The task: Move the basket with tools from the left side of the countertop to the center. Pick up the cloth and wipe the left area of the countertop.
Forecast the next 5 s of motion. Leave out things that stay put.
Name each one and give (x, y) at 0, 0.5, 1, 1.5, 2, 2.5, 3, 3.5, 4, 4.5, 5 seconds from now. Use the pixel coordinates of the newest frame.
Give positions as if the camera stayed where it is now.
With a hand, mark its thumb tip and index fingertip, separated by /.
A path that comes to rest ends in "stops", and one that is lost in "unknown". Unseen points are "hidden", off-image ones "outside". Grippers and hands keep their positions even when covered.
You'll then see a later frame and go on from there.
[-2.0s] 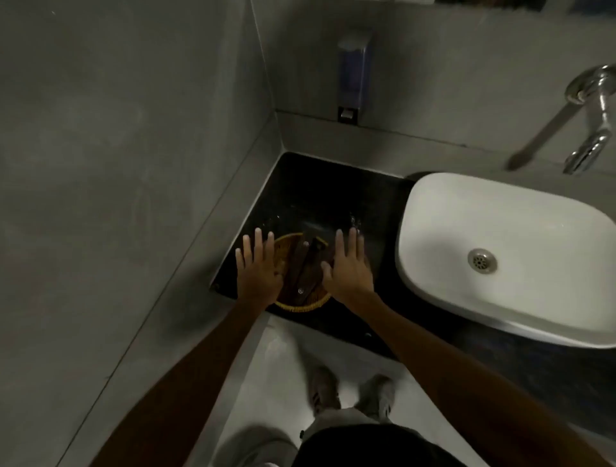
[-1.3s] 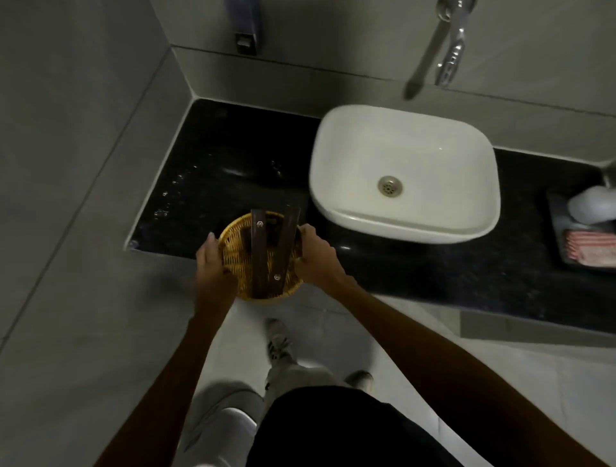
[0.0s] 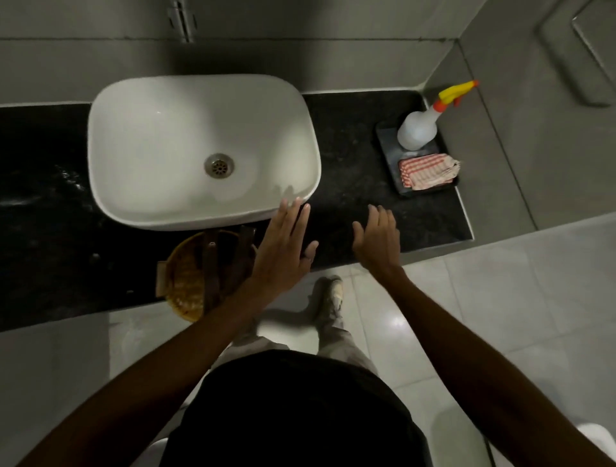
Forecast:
red and white checked cloth: (428, 171) (427, 171) (408, 163) (222, 138) (89, 294) (109, 273) (95, 229) (90, 226) outside outside outside
left hand: (313, 245)/(303, 210) (360, 193)/(352, 162) (385, 192)/(364, 155) (211, 172)/(206, 151) (66, 311)/(68, 293) (17, 264)/(2, 246) (20, 260)/(7, 242) (18, 261)/(4, 242) (19, 260)/(6, 242) outside (11, 181)/outside
right hand: (357, 225)/(372, 209) (418, 169)/(424, 162) (408, 169)/(415, 159) (224, 129)/(213, 96) (110, 273)/(126, 264) (89, 268)/(143, 257) (77, 221)/(125, 221) (80, 214)/(122, 212) outside/(23, 148) (44, 206)/(66, 177) (57, 209)/(75, 180)

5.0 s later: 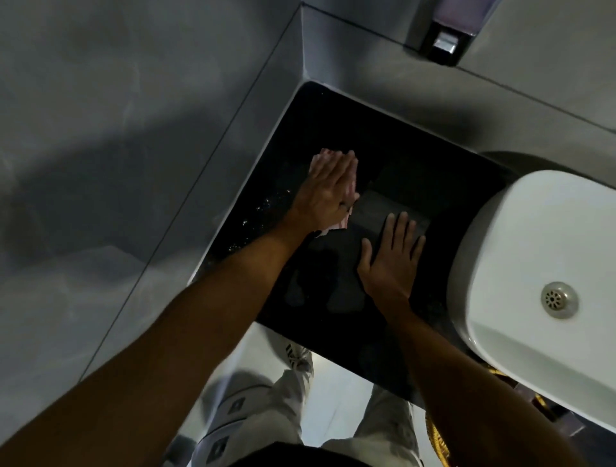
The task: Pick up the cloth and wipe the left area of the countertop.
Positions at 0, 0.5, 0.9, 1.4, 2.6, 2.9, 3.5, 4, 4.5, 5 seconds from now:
red and white checked cloth: (334, 188) (276, 221) (246, 265) (238, 283) (306, 332) (246, 300) (324, 331) (357, 361) (359, 212) (360, 206)
left hand: (354, 196)/(347, 165) (296, 210)/(258, 193) (265, 255)/(220, 241) (246, 275)/(210, 266) (328, 320)/(288, 303) (263, 290)/(229, 269) (331, 377)/(342, 312) (358, 377)/(376, 356) (337, 190)/(338, 189) (428, 371)/(432, 325)
right hand: (370, 242)/(398, 220) (371, 242)/(398, 220) (371, 243)/(398, 220) (371, 243)/(397, 221) (380, 250)/(402, 226) (374, 251)/(395, 227) (373, 252)/(393, 229) (384, 300)/(360, 303) (380, 221)/(373, 213) (454, 381)/(471, 340)

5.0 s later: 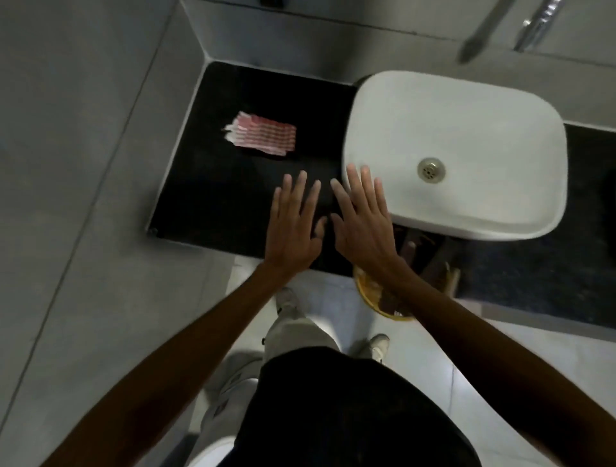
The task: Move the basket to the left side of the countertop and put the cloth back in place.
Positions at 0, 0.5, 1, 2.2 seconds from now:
round wicker basket with tools: (406, 274) (409, 278) (306, 245) (258, 190)
red and white checked cloth: (262, 134) (262, 134) (262, 134) (285, 124)
left hand: (322, 220)/(313, 184) (372, 288)/(372, 251) (265, 248)/(258, 221) (272, 116)/(272, 118)
right hand: (336, 216)/(338, 183) (429, 299)/(445, 272) (334, 258)/(334, 238) (302, 112)/(310, 121)

